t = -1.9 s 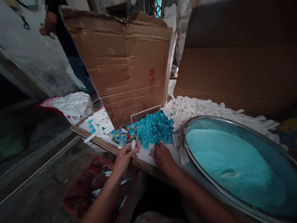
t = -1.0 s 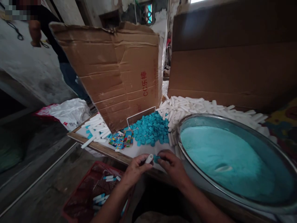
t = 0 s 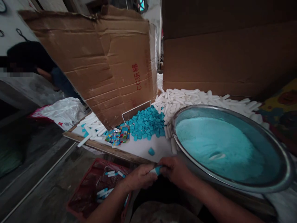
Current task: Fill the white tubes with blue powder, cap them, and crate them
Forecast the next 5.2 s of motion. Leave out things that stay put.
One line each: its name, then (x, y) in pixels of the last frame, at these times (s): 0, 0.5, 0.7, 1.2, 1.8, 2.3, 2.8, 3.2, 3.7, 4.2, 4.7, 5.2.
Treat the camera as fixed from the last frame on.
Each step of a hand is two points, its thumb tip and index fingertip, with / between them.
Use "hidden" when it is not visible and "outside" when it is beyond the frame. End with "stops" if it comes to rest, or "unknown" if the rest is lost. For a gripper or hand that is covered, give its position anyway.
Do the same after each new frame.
white plastic tube: (153, 172) (132, 164) (131, 164) (139, 152) (148, 158) (151, 167) (153, 175) (150, 184) hidden hidden hidden hidden
small blue nozzle cap: (158, 170) (137, 153) (135, 153) (142, 144) (151, 150) (156, 161) (158, 172) (154, 182) hidden hidden hidden hidden
small blue cap: hidden hidden hidden (151, 145) (158, 159) (165, 157) (164, 168) (157, 180) hidden hidden hidden hidden
white plastic tube: hidden hidden hidden hidden hidden hidden hidden hidden hidden hidden (161, 161) (169, 160)
left hand: (160, 176)/(153, 180) (136, 155)/(138, 160) (134, 154)/(137, 159) (144, 151)/(144, 154) (157, 162)/(155, 162) (156, 169)/(156, 172) (160, 186)/(157, 185) (158, 196)/(153, 197) (132, 170)/(133, 164) (172, 153)/(175, 151) (162, 165)/(161, 158) (173, 164)/(173, 160)
right hand: (163, 172)/(160, 176) (156, 143)/(150, 142) (156, 134)/(151, 135) (153, 147)/(149, 146) (159, 160)/(157, 159) (167, 158)/(164, 157) (166, 170)/(163, 171) (159, 184)/(157, 186) (160, 168)/(157, 170) (176, 168)/(171, 168) (170, 167)/(164, 162) (196, 173)/(191, 171)

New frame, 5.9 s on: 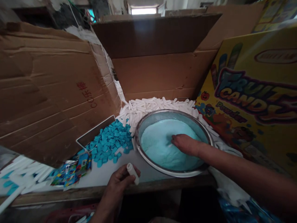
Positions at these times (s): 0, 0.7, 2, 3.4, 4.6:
white plastic tube: (133, 173) (131, 178) (160, 148) (167, 151) (153, 138)
small white scoop: (171, 144) (158, 150) (173, 145) (171, 145) (174, 152)
left hand: (136, 175)/(137, 173) (134, 178)/(134, 176) (165, 152)/(165, 149) (170, 155)/(169, 157) (156, 145)/(157, 138)
right hand: (176, 145)/(175, 150) (162, 153)/(157, 153) (181, 146)/(175, 145) (181, 140)/(173, 143) (180, 150)/(175, 147)

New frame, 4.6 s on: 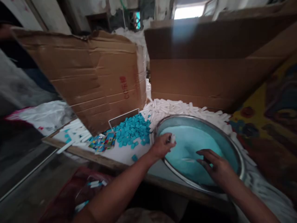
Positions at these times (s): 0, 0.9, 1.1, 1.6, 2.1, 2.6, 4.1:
white plastic tube: (172, 139) (125, 156) (129, 158) (132, 159) (134, 170) (134, 179) (108, 162)
small blue nozzle cap: hidden (134, 159) (134, 159) (139, 160) (139, 169) (141, 176) (112, 155)
left hand: (174, 146)/(175, 140) (128, 160)/(129, 154) (132, 163)/(134, 156) (133, 164)/(135, 158) (134, 174)/(139, 170) (139, 188)/(139, 185) (116, 161)/(115, 165)
right hand: (198, 160)/(193, 155) (136, 161)/(134, 161) (137, 162)/(134, 161) (141, 162)/(139, 164) (141, 169)/(141, 172) (148, 180)/(142, 182) (140, 146)/(140, 147)

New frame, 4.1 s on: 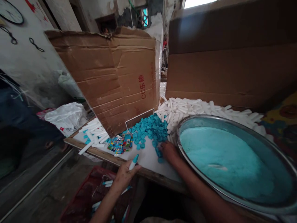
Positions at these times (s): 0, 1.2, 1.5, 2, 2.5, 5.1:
white plastic tube: (132, 166) (148, 162) (152, 174) (153, 190) hidden hidden
small blue nozzle cap: (135, 159) (152, 156) (158, 170) (157, 187) hidden hidden
small blue cap: hidden (159, 161) (164, 165) (160, 185) hidden hidden
left hand: (141, 165)/(139, 169) (157, 168)/(155, 166) (158, 186)/(151, 183) (160, 204)/(154, 202) (121, 199)/(124, 186) (163, 150)/(166, 149)
right hand: (160, 148)/(160, 149) (163, 160)/(159, 161) (172, 165)/(164, 165) (166, 186)/(162, 192) (198, 180)/(190, 170) (207, 173)/(201, 169)

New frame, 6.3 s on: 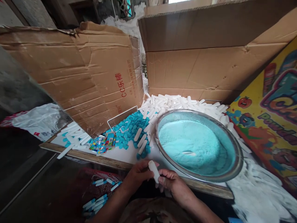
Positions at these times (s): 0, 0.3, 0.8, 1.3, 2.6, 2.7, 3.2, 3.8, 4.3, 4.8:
small white scoop: (188, 154) (188, 154) (190, 154) (184, 150) hidden hidden (188, 144) (199, 142) (192, 142) (191, 141)
white plastic tube: (154, 171) (149, 167) (146, 164) (145, 165) (144, 166) (144, 166) (171, 145) (184, 145) stops
left hand: (154, 175)/(157, 169) (150, 170)/(151, 167) (149, 162)/(149, 164) (148, 166)/(149, 166) (148, 166)/(148, 166) (148, 166)/(148, 166) (177, 148)/(177, 148) (185, 150)/(185, 150) (185, 151)/(186, 150) (184, 151)/(184, 151)
right hand: (157, 178)/(154, 183) (163, 182)/(159, 178) (199, 153)/(194, 154) (193, 150)/(190, 154) unknown

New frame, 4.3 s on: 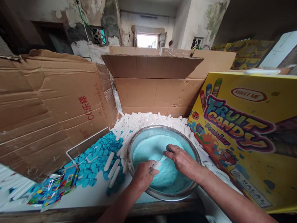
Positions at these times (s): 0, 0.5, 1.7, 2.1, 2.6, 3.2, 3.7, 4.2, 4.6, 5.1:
small white scoop: (163, 159) (161, 158) (164, 156) (164, 163) (163, 172) stops
white plastic tube: (156, 165) (155, 166) (155, 165) (156, 165) (152, 161) (82, 189) (89, 194) (106, 196) (106, 211) (115, 214)
small blue nozzle cap: hidden hidden hidden hidden hidden hidden (115, 187) (115, 192) (109, 208) (112, 217)
left hand: (157, 171)/(158, 169) (156, 171)/(157, 171) (155, 171)/(157, 166) (156, 172)/(157, 170) (152, 167)/(153, 162) (89, 191)/(88, 188) (96, 198)/(96, 195) (106, 205)/(110, 195) (107, 222)/(111, 216) (118, 221)/(113, 215)
right hand: (171, 155)/(165, 158) (164, 156)/(163, 158) (171, 153)/(166, 155) (168, 169)/(157, 161) (162, 168)/(158, 165) (120, 186)/(116, 185) (116, 189)/(116, 189) (110, 197)/(114, 198) (107, 207)/(114, 207) (109, 217)/(117, 218)

